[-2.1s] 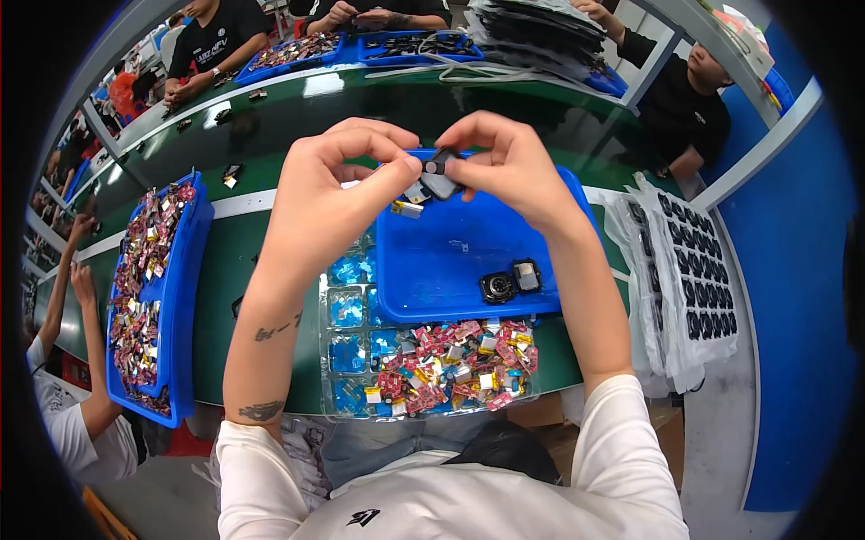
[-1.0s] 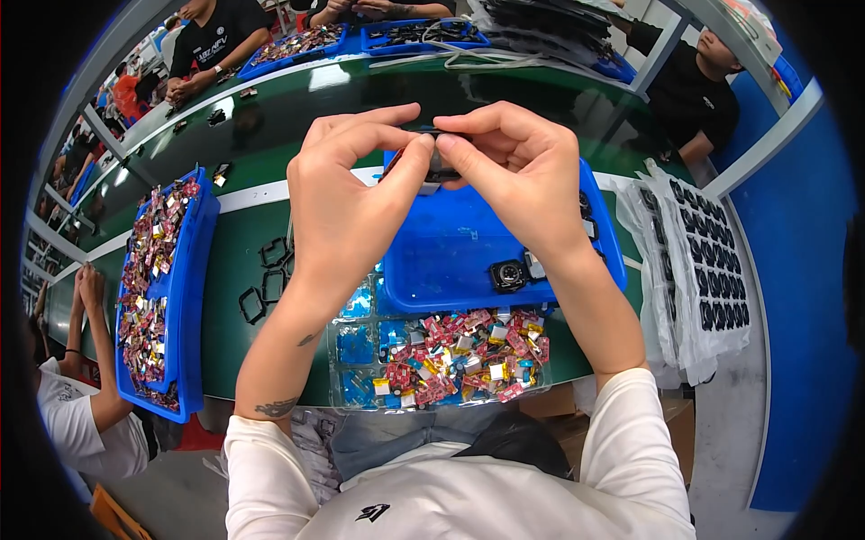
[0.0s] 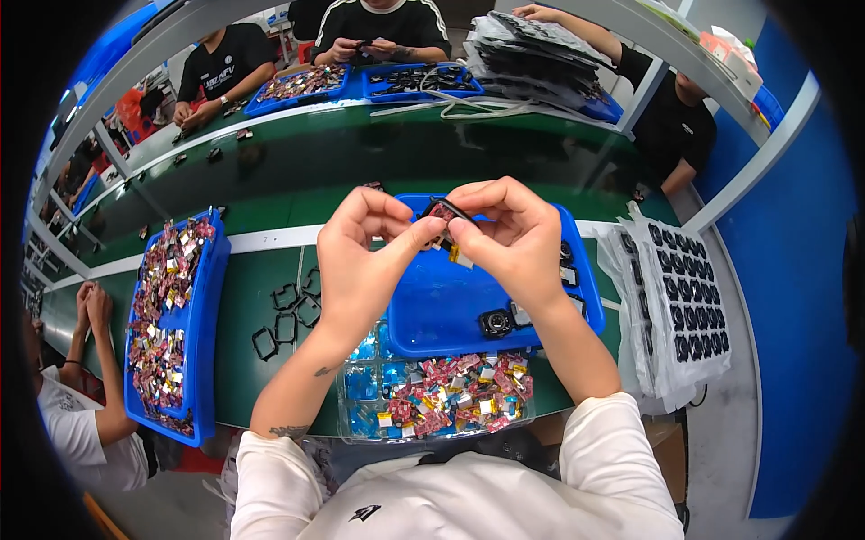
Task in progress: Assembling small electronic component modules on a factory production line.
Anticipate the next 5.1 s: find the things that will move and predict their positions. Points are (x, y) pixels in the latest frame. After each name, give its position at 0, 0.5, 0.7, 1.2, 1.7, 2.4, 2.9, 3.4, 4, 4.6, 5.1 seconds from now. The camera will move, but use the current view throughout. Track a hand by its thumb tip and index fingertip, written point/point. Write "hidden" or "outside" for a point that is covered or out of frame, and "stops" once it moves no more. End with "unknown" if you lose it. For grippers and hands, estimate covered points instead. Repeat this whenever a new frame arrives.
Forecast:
black watch housing: (446, 216) (491, 164) (501, 187) (439, 193) stops
red circuit board with battery: (441, 221) (492, 168) (504, 190) (442, 194) stops
red circuit board with battery: hidden hidden hidden hidden hidden (430, 267) (418, 234) (394, 250) (381, 240) (344, 212) (365, 230)
left hand: (429, 220)/(412, 220) (346, 182)/(349, 194) (321, 183)/(327, 196) (338, 191)/(346, 204) (378, 215)/(387, 227) (421, 274)/(409, 268) (399, 246)/(412, 221) (419, 258)/(414, 255) (398, 238)/(400, 240) (382, 213)/(379, 217) (397, 219)/(396, 220)
right hand: (453, 221)/(460, 202) (498, 159)/(495, 156) (502, 177)/(503, 177) (417, 333)/(420, 321) (416, 405)/(405, 394) (438, 243)/(433, 217) (433, 252)/(433, 234) (444, 246)/(445, 242) (456, 268)/(452, 257) (426, 245)/(427, 234) (414, 229)/(404, 201)

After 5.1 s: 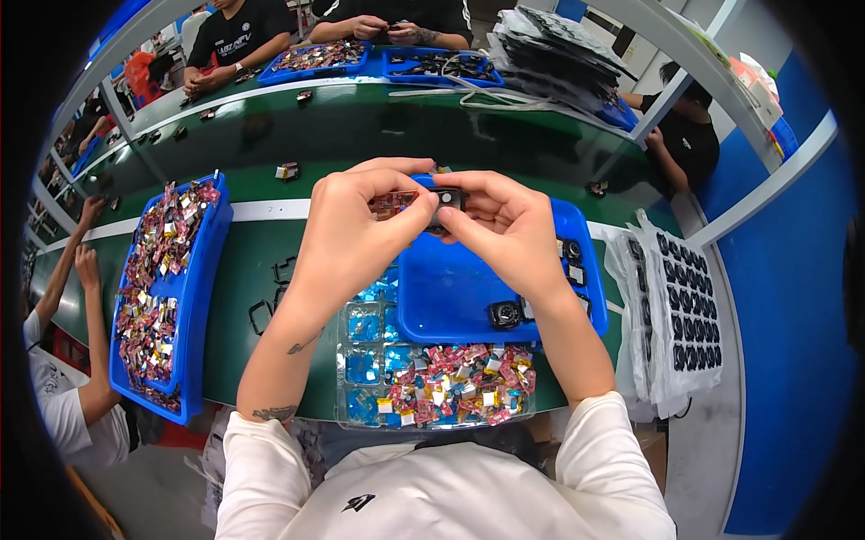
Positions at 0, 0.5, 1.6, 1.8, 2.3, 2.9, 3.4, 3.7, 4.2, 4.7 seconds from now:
red circuit board with battery: (392, 204) (394, 204) (418, 199) (430, 193) (463, 197) (462, 188) (456, 266) (451, 296) (519, 159) (472, 176)
black watch housing: (446, 208) (449, 211) (460, 199) (461, 200) (480, 200) (469, 191) (459, 252) (458, 284) (527, 158) (470, 177)
left hand: (428, 196)/(424, 198) (431, 198)/(429, 200) (435, 194)/(437, 183) (439, 195)/(439, 183) (453, 210)/(448, 206) (448, 192)/(436, 179) (442, 248)/(443, 243) (446, 273)/(447, 269) (420, 209)/(429, 171) (430, 210)/(437, 183)
right hand: (443, 209)/(435, 179) (447, 210)/(435, 182) (457, 190)/(445, 173) (460, 188)/(447, 172) (470, 190)/(468, 175) (467, 194)/(465, 174) (471, 274)/(460, 268) (472, 297)/(465, 289) (539, 165)/(533, 163) (613, 193)/(613, 201)

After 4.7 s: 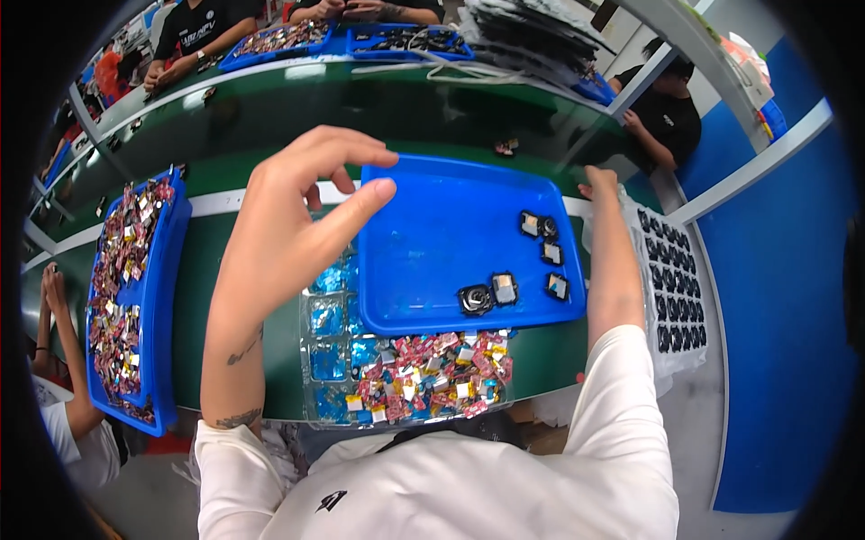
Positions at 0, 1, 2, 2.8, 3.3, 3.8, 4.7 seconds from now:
red circuit board with battery: hidden hidden hidden (416, 285) (399, 180) (413, 194) (355, 200)
black watch housing: (551, 252) (501, 254) (416, 268) stops
black watch housing: (530, 223) (471, 225) (381, 258) stops
black watch housing with round sensor: (547, 227) (490, 226) (401, 227) stops
left hand: (382, 192)/(390, 161) (364, 282)/(370, 258) (382, 250)/(389, 206) (399, 279)/(406, 264) (375, 204)/(367, 183) (406, 213)/(387, 195) (398, 198)/(390, 181)
right hand: (587, 168)/(587, 176) (500, 222)/(486, 208) (401, 400)/(387, 379) (437, 267)/(441, 224) (418, 177)/(440, 142) (442, 172)/(432, 148) (425, 181)/(421, 177)

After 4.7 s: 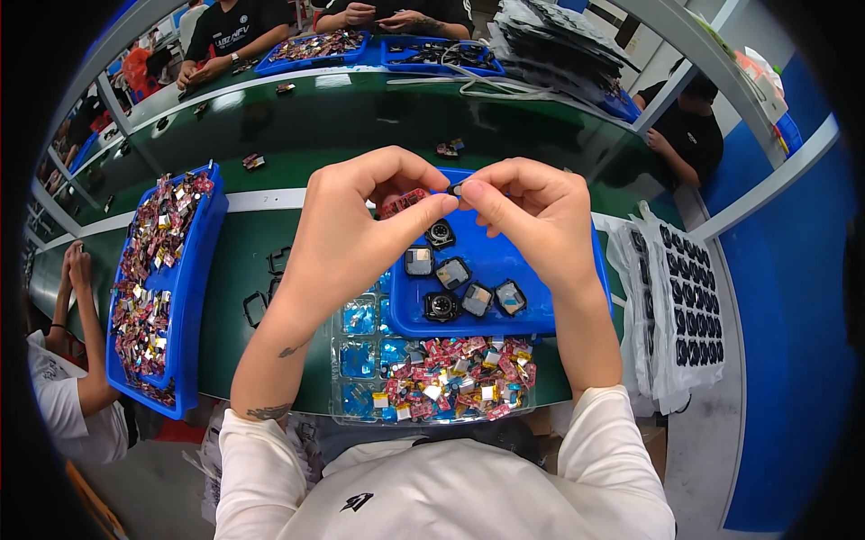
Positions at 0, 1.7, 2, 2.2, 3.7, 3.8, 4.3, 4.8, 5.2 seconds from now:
red circuit board with battery: (403, 202) (402, 197) (397, 192) (399, 193) (400, 197) (400, 199) (402, 199) (431, 222) (457, 244)
black watch housing: (451, 273) (451, 273) (451, 273) (451, 273) (453, 196) (453, 197) (452, 197) (458, 194) (448, 215)
left hand: (442, 203)/(435, 187) (444, 207)/(438, 211) (437, 198)/(428, 202) (440, 197)/(431, 202) (437, 194)/(430, 194) (432, 195)/(426, 193) (426, 187)/(423, 184) (439, 190)/(429, 188) (427, 174)/(432, 133)
right hand: (468, 189)/(464, 185) (481, 181)/(483, 187) (479, 196)/(471, 191) (478, 198)/(469, 194) (451, 195)/(447, 167) (449, 197)/(444, 167) (448, 195)/(447, 169) (460, 188)/(460, 177) (459, 202)/(458, 190)

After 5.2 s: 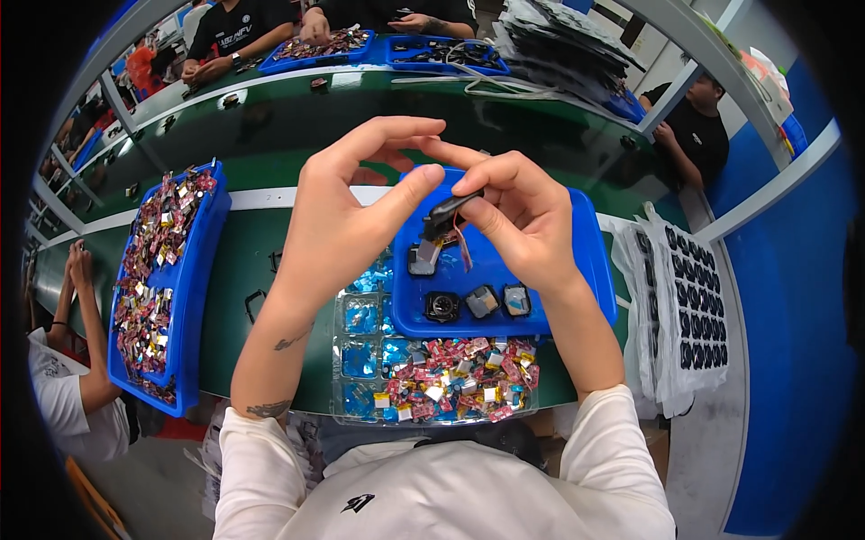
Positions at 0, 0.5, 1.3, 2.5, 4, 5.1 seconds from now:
red circuit board with battery: (459, 243) (469, 213) (471, 181) (470, 179) hidden hidden
black watch housing: (450, 213) (473, 183) (492, 183) (482, 192) hidden hidden
left hand: (429, 172)/(434, 130) (446, 196)/(430, 184) (468, 196)/(468, 207) (459, 187)/(452, 185) (448, 161)/(430, 206) (452, 174)/(429, 197)
right hand: (462, 201)/(460, 188) (486, 173)/(482, 159) (487, 177)/(501, 159) (495, 170)/(493, 146) (434, 376)/(429, 365) (465, 288)/(474, 283)

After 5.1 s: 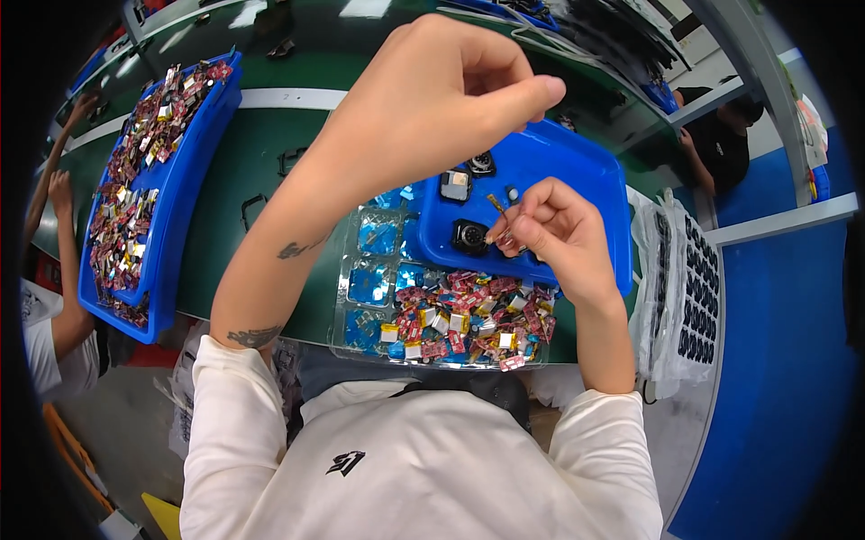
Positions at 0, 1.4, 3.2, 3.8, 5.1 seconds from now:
red circuit board with battery: (511, 232) (547, 112) (494, 89) (486, 81) (490, 104)
black watch housing: (456, 185) (456, 185) (459, 193) (541, 103) (551, 107)
left hand: (551, 94)/(510, 112) (534, 116)/(553, 96) (542, 105)/(532, 108) (533, 89)/(526, 89) (516, 107)/(512, 101)
right hand: (515, 221)/(523, 218) (591, 99)/(574, 97) (459, 204)/(463, 179) (530, 103)/(529, 98) (544, 104)/(529, 83)

